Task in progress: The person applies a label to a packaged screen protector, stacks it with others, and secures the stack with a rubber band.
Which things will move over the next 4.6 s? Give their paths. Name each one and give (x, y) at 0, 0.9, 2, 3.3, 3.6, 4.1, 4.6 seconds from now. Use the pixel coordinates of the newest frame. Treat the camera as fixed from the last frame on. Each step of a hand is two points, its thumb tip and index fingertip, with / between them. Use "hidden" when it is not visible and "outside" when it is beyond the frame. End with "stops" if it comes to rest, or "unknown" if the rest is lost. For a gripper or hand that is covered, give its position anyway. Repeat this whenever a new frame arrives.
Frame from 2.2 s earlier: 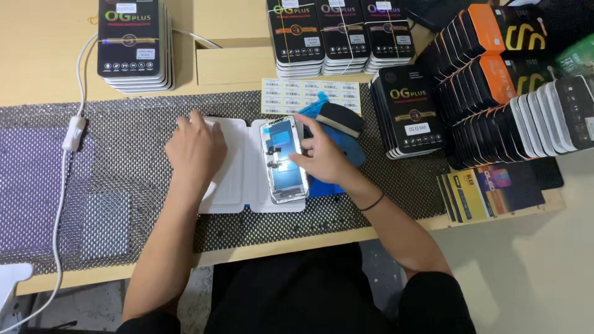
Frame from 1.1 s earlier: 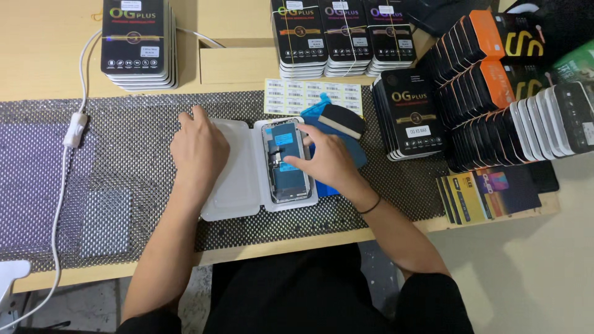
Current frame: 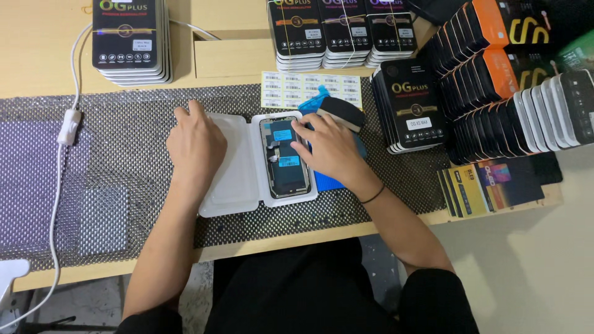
translucent blue adhesive film: (334, 130) (331, 137) (332, 121) (240, 157) (231, 158) (232, 163) (236, 158)
left hand: (207, 125)/(199, 119) (205, 119)/(203, 108) (211, 120)/(211, 109) (216, 124)/(223, 111) (214, 123)/(219, 109) (225, 130)/(213, 99) (200, 97)/(202, 87)
right hand: (295, 143)/(293, 127) (318, 124)/(321, 98) (322, 128)/(330, 110) (283, 154)/(276, 137) (283, 151)/(277, 139) (284, 149)/(279, 141) (307, 122)/(311, 115)

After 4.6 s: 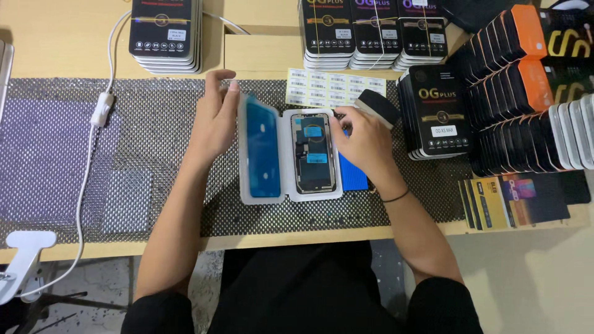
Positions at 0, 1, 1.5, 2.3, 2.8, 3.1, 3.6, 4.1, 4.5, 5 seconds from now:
hinged black OG Plus box with white interior: (289, 153) (310, 147) (288, 154) (288, 154) (286, 153) (286, 154) (289, 153) (290, 153) stops
translucent blue adhesive film: (263, 149) (332, 151) (312, 150) (309, 152) (307, 152) (314, 135) (352, 162) (357, 164) (357, 164) (359, 160)
left hand: (231, 87)/(233, 77) (283, 118)/(291, 91) (218, 90)/(269, 92) (222, 89)/(270, 94) (224, 90)/(270, 94) (223, 90)/(269, 95) (223, 91)/(270, 96) (234, 95)/(271, 94) (245, 96)/(270, 91) (248, 96)/(273, 93)
right hand: (332, 120)/(336, 113) (339, 120)/(323, 98) (323, 133)/(329, 128) (316, 134)/(317, 118) (299, 149)/(309, 108) (312, 123)/(312, 105) (339, 124)/(341, 113) (318, 122)/(320, 125) (358, 101)/(361, 93) (335, 152)/(339, 132)

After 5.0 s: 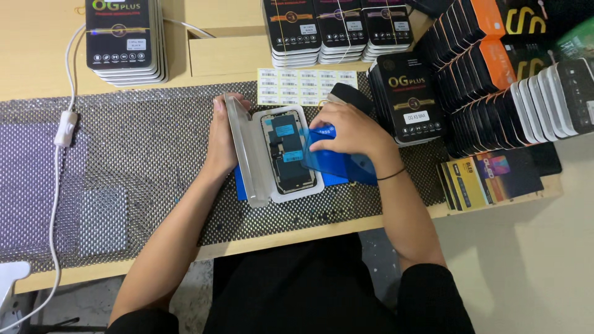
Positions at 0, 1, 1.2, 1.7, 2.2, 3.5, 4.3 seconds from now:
hinged black OG Plus box with white interior: (270, 153) (255, 158) (253, 159) (263, 160) (261, 163) stops
translucent blue adhesive film: (334, 155) (284, 156) (273, 160) (240, 155) (233, 151) (260, 148) (232, 161)
left hand: (214, 102)/(242, 96) (184, 84)/(216, 93) (221, 102)/(225, 99) (223, 126)/(211, 127) (222, 106)/(221, 113) (237, 135)/(239, 89) (202, 113)/(192, 104)
right hand: (311, 150)/(313, 129) (293, 122)/(298, 111) (287, 130)/(290, 119) (284, 133)/(288, 110) (271, 166)/(263, 137) (259, 165)/(246, 145) (248, 186)/(244, 167)

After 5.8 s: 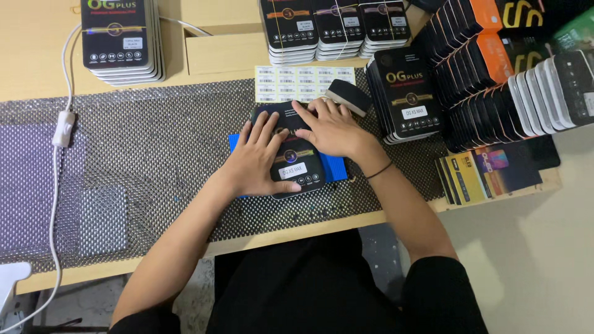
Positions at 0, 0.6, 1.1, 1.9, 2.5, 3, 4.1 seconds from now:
hinged black OG Plus box with white interior: (289, 149) (288, 149) (287, 149) (290, 145) (291, 143) (278, 135) (269, 168)
small stack of black OG Plus boxes: (407, 93) (407, 93) (407, 93) (407, 93) (404, 89) (388, 82) (283, 127)
small stack of black OG Plus boxes with two labels: hidden hidden hidden hidden hidden (389, 133) (394, 93)
left hand: (301, 193)/(286, 135) (298, 176)/(282, 127) (281, 148)/(247, 134) (286, 142)/(260, 116) (287, 133)/(266, 110) (262, 121)/(254, 115) (271, 122)/(254, 114)
right hand: (297, 131)/(294, 103) (308, 178)/(297, 103) (337, 106)/(337, 101) (352, 92)/(362, 81) (375, 108)/(421, 59) (366, 106)/(407, 53) (363, 95)/(390, 68)

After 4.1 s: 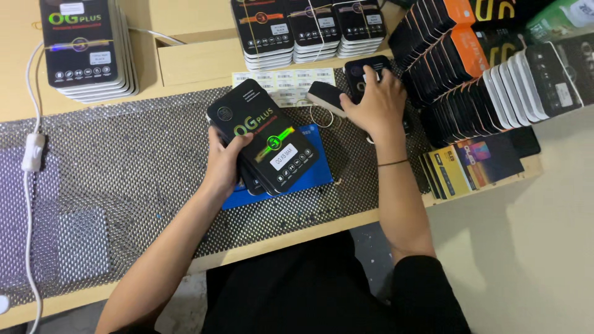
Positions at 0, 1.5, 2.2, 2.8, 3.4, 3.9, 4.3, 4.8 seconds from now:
hinged black OG Plus box with white interior: (252, 178) (251, 182) (265, 104) (262, 106) (259, 110) (258, 108) stops
small stack of black OG Plus boxes: (262, 136) (257, 149) (264, 122) (267, 124) (265, 127) (264, 124) stops
small stack of black OG Plus boxes with two labels: (373, 93) (272, 136) (275, 146) (276, 147) (273, 150) (271, 149) stops
left hand: (250, 132)/(233, 124) (255, 137)/(233, 122) (266, 164)/(229, 102) (272, 162)/(239, 126) (270, 163)/(227, 118) (272, 165)/(231, 121) (280, 163)/(235, 123) (266, 162)/(229, 115)
right hand: (342, 97)/(367, 68) (268, 137)/(269, 115) (283, 158)/(292, 94) (275, 163)/(269, 146) (289, 157)/(277, 139) (333, 113)/(330, 108) (306, 118)/(308, 112) (303, 96)/(300, 95)

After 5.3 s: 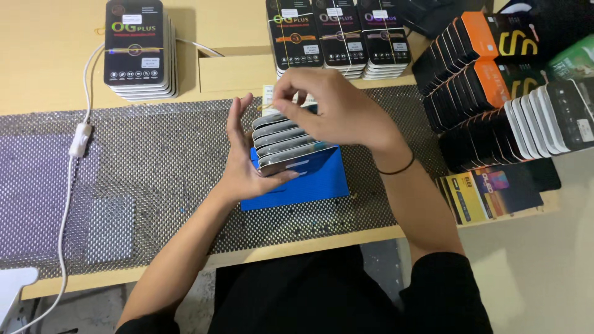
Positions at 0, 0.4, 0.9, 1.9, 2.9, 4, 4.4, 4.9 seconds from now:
hinged black OG Plus box with white interior: (272, 121) (263, 130) (263, 126) (296, 117) (289, 114) (287, 98) (290, 105) (291, 111)
small stack of black OG Plus boxes: (281, 135) (276, 142) (273, 138) (299, 131) (294, 128) (292, 113) (294, 120) (294, 125)
small stack of black OG Plus boxes with two labels: (294, 158) (295, 162) (295, 157) (303, 152) (298, 150) (297, 142) (296, 149) (298, 150)
yellow rubber band: (271, 105) (243, 115) (252, 130) (301, 139) (283, 151) (290, 165) (296, 165) hidden
left hand: (298, 178)/(231, 96) (288, 184)/(244, 102) (291, 175)/(249, 144) (294, 172)/(253, 151) (291, 168)/(251, 146) (283, 184)/(250, 161) (278, 189)/(251, 166) (290, 164)/(259, 119)
right hand: (278, 101)/(276, 102) (247, 106)/(248, 109) (256, 109)/(276, 111) (328, 151)/(352, 148) (281, 183)/(293, 169) (325, 175)/(314, 167) (331, 162)/(343, 161) (297, 178)/(295, 144)

